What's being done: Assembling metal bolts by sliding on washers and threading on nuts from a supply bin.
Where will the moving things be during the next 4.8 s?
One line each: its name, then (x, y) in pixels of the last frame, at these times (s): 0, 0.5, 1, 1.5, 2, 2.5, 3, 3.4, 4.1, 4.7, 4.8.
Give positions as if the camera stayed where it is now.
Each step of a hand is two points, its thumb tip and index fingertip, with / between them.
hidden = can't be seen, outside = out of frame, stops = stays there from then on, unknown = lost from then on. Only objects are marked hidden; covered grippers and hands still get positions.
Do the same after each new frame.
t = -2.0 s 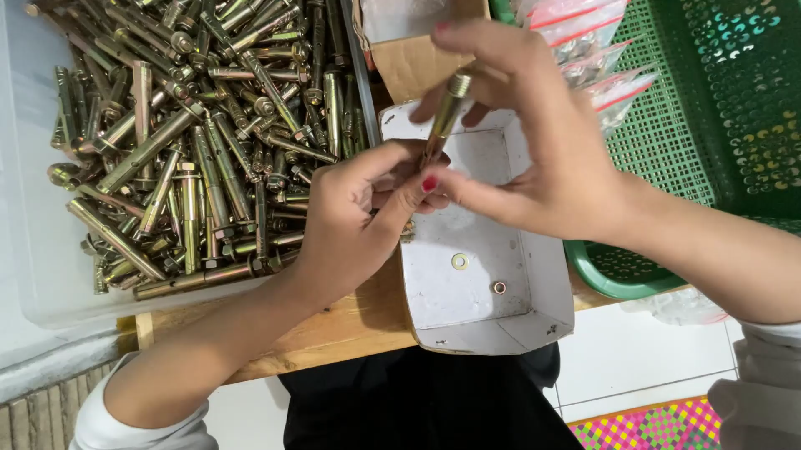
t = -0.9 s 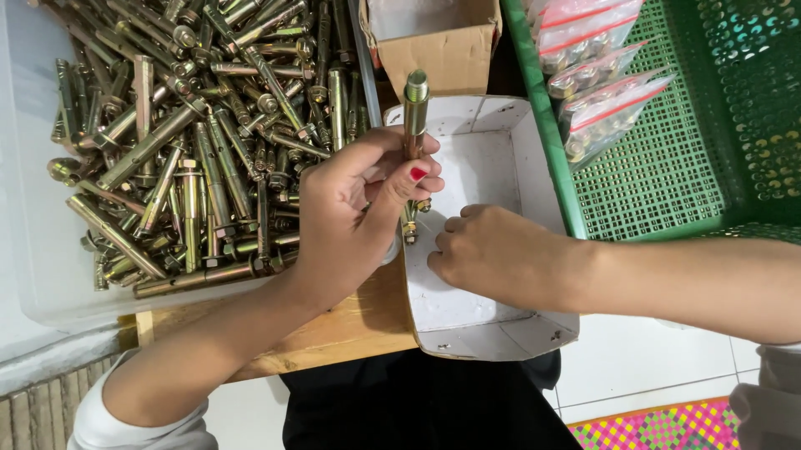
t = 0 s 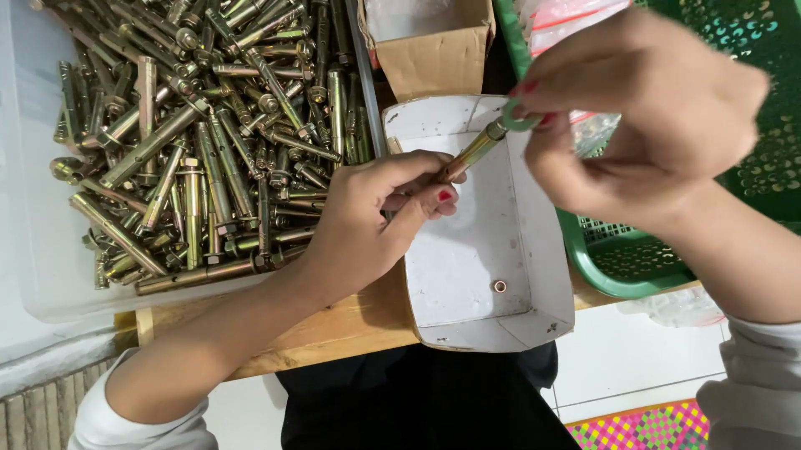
brass sleeve anchor bolt: (472, 153) (464, 151) (453, 147) (412, 126) (416, 130) (463, 159) (462, 158) (465, 159) (467, 169) (473, 165) (472, 163)
flat metal washer: (519, 115) (490, 119) (476, 116) (419, 90) (425, 96) (489, 136) (490, 134) (494, 139) (498, 156) (500, 149) (499, 146)
small hex nut: (499, 286) (499, 286) (499, 286) (497, 241) (495, 189) (492, 131) (495, 125) (501, 130) (506, 150) (512, 141) (511, 138)
left hand: (438, 197)/(457, 170) (443, 198)/(455, 167) (446, 197)/(451, 166) (419, 174)/(422, 147) (421, 177)/(425, 152) (438, 198)/(454, 172) (434, 197)/(452, 167) (435, 200)/(454, 169) (433, 203)/(453, 176) stops
right hand: (535, 102)/(537, 98) (510, 122)/(514, 109) (524, 124)/(530, 93) (507, 284)/(513, 290) (481, 262)/(460, 249) (519, 129)/(490, 106) (512, 143)/(490, 105) (512, 153)/(495, 119) (530, 159)/(505, 135) (516, 169)/(560, 127) (556, 148)/(517, 109)

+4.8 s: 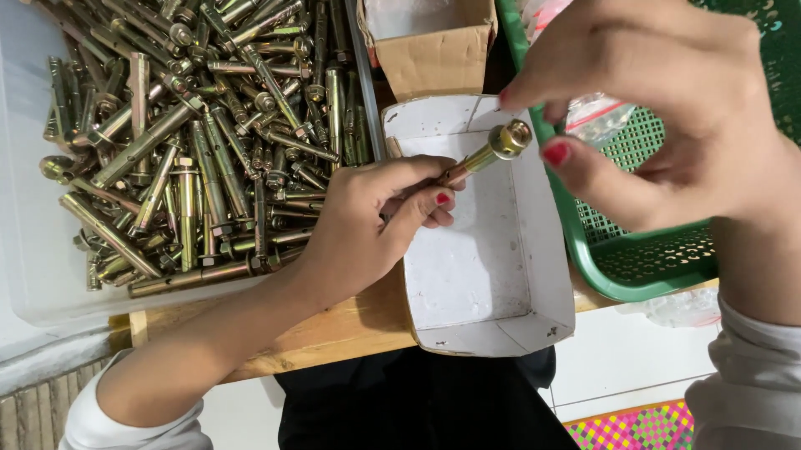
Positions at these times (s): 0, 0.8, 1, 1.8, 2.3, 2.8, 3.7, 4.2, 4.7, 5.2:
brass sleeve anchor bolt: (476, 161) (476, 162) (482, 164) (473, 154) (477, 156) (477, 159) (484, 156) (481, 145) (468, 135) (458, 134)
flat metal washer: (503, 144) (506, 144) (511, 145) (499, 132) (504, 136) (506, 138) (517, 139) (519, 125) (510, 111) (516, 102)
small hex nut: (516, 135) (517, 137) (523, 139) (508, 124) (514, 129) (515, 132) (527, 133) (529, 120) (519, 107) (523, 97)
left hand: (438, 200)/(457, 176) (437, 200)/(459, 176) (442, 203)/(458, 180) (440, 201)/(458, 177) (447, 202)/(458, 176) (446, 202)/(459, 176) (441, 201)/(458, 171) (436, 190)/(448, 164) (431, 177)/(431, 148) (426, 176)/(427, 150)
right hand: (564, 147)/(524, 106) (535, 148)/(519, 126) (517, 152)/(544, 135) (524, 155)/(543, 107) (528, 162)/(545, 123) (533, 147)/(526, 127) (548, 151)/(540, 128) (542, 131)/(558, 118) (531, 119)/(530, 97) (512, 130)/(492, 109)

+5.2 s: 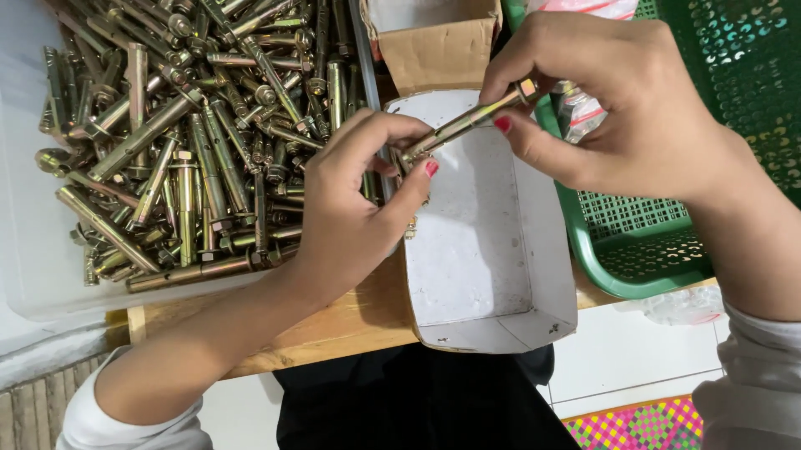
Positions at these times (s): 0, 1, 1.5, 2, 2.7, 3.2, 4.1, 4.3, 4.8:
brass sleeve anchor bolt: (463, 124) (408, 169) (405, 171) (409, 174) (406, 157) stops
thin brass anchor bolt: hidden hidden hidden hidden hidden hidden (243, 106) (264, 114) (251, 132)
left hand: (428, 167)/(430, 140) (364, 146)/(366, 87) (362, 147)/(369, 96) (358, 146)/(369, 98) (238, 167)/(263, 130) (272, 152)/(294, 123) (229, 136)/(225, 105) (256, 142)/(251, 108) (258, 149)/(280, 132)
right hand: (516, 121)/(497, 99) (450, 182)/(411, 164) (438, 177)/(408, 153) (443, 178)/(414, 147) (436, 125)/(411, 106) (346, 181)/(334, 156) (351, 157)/(336, 154) (335, 190)/(333, 151) (350, 207)/(364, 196)

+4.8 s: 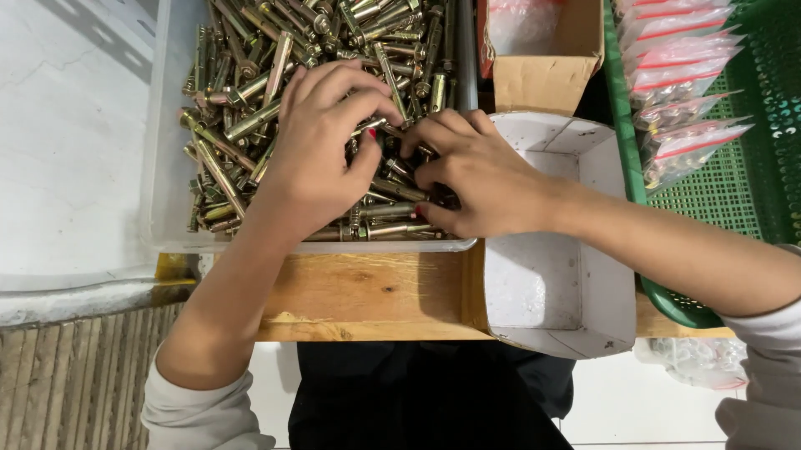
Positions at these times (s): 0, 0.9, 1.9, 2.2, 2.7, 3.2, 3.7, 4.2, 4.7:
threaded brass anchor bolt: hidden hidden hidden (431, 116) (511, 227) (567, 240) (561, 254) (553, 258) (550, 261)
small hex nut: hidden hidden hidden hidden hidden (535, 244) (527, 256) (520, 259) (516, 260)
flat metal washer: hidden hidden hidden hidden hidden (537, 244) (529, 257) (526, 259) (522, 260)
left hand: (368, 142)/(393, 131) (372, 151)/(366, 145) (389, 133)/(407, 118) (414, 132)/(415, 110) (483, 233)/(498, 212) (531, 253)/(544, 224) (527, 267)/(523, 242) (533, 275)/(527, 230) (530, 272)/(518, 243)
right hand: (425, 210)/(437, 202) (444, 169)/(390, 144) (436, 184)/(407, 177) (443, 110)/(437, 82) (528, 236)/(498, 222) (561, 245)/(578, 273) (560, 262)/(559, 269) (556, 266)/(555, 268) (554, 266)/(549, 271)

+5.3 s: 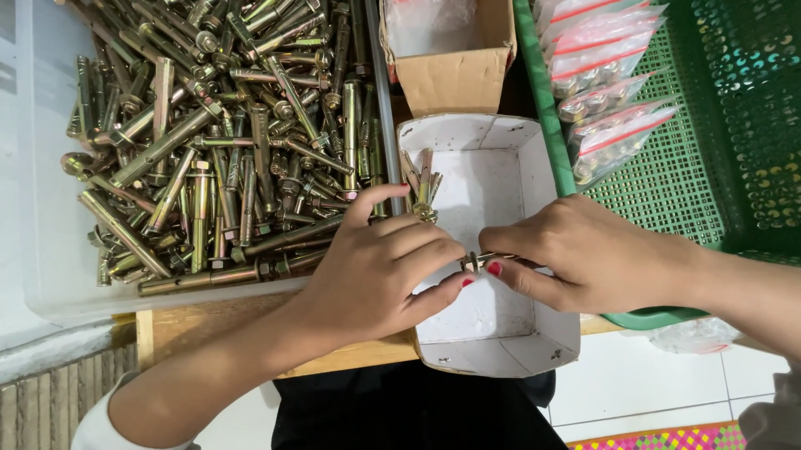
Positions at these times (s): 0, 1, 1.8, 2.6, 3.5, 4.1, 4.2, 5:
threaded brass anchor bolt: (503, 260) (497, 263) (493, 261) (491, 264) (500, 286) hidden hidden hidden
small hex nut: (467, 262) (457, 267) (460, 267) (455, 268) hidden hidden hidden (453, 331)
flat metal washer: (474, 262) (466, 266) (468, 265) (464, 267) (482, 297) hidden hidden hidden
left hand: (466, 279)/(461, 256) (460, 279)/(448, 264) (470, 286)/(454, 249) (460, 277)/(448, 253) (444, 284)/(436, 282) (465, 286)/(458, 287) (468, 289)/(457, 290) (480, 301)/(460, 280)
right hand: (503, 265)/(507, 271) (498, 270)/(498, 269) (499, 267)/(492, 264) (495, 268)/(493, 267) (505, 299)/(510, 283) (502, 291)/(526, 284) (497, 293)/(519, 283) (514, 287)/(510, 269)

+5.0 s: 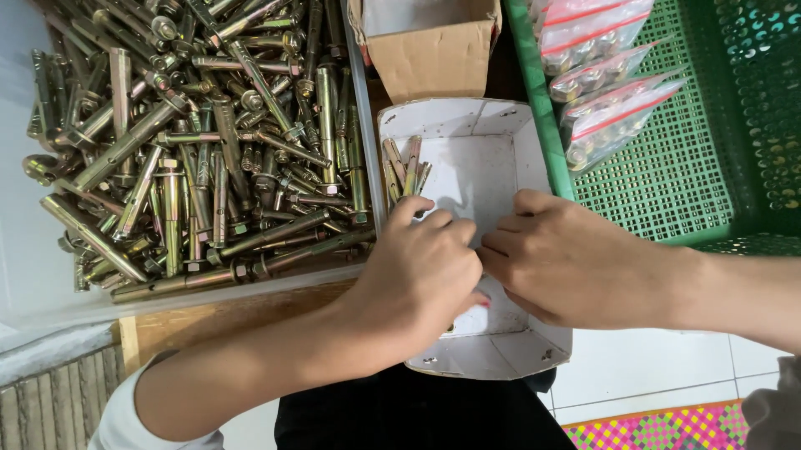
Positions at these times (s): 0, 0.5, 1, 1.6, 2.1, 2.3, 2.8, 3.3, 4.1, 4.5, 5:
threaded brass anchor bolt: hidden (488, 261) (489, 278) (486, 272) (512, 234) (498, 228) (550, 171) (494, 281) (506, 304) stops
slotted brass expansion sleeve: hidden hidden hidden hidden (502, 235) (483, 231) (472, 241) (465, 277) (466, 278) (449, 270) (449, 270)
left hand: (477, 292)/(456, 271) (430, 282)/(430, 282) (432, 272)/(429, 275) (463, 285)/(454, 273) (472, 248)/(460, 237) (459, 244)/(451, 240) (449, 261)/(435, 262) (428, 264)/(419, 267) (440, 266)/(435, 268) (426, 249)/(419, 226) (285, 152)/(305, 140)
right hand: (513, 276)/(508, 257) (511, 266)/(489, 242) (514, 276)/(488, 257) (517, 276)/(482, 248) (524, 251)/(511, 230) (551, 238)/(519, 219) (615, 141)/(585, 140) (520, 267)/(510, 266) (524, 260)/(534, 260) (501, 257)/(496, 250) (434, 222)/(400, 213)

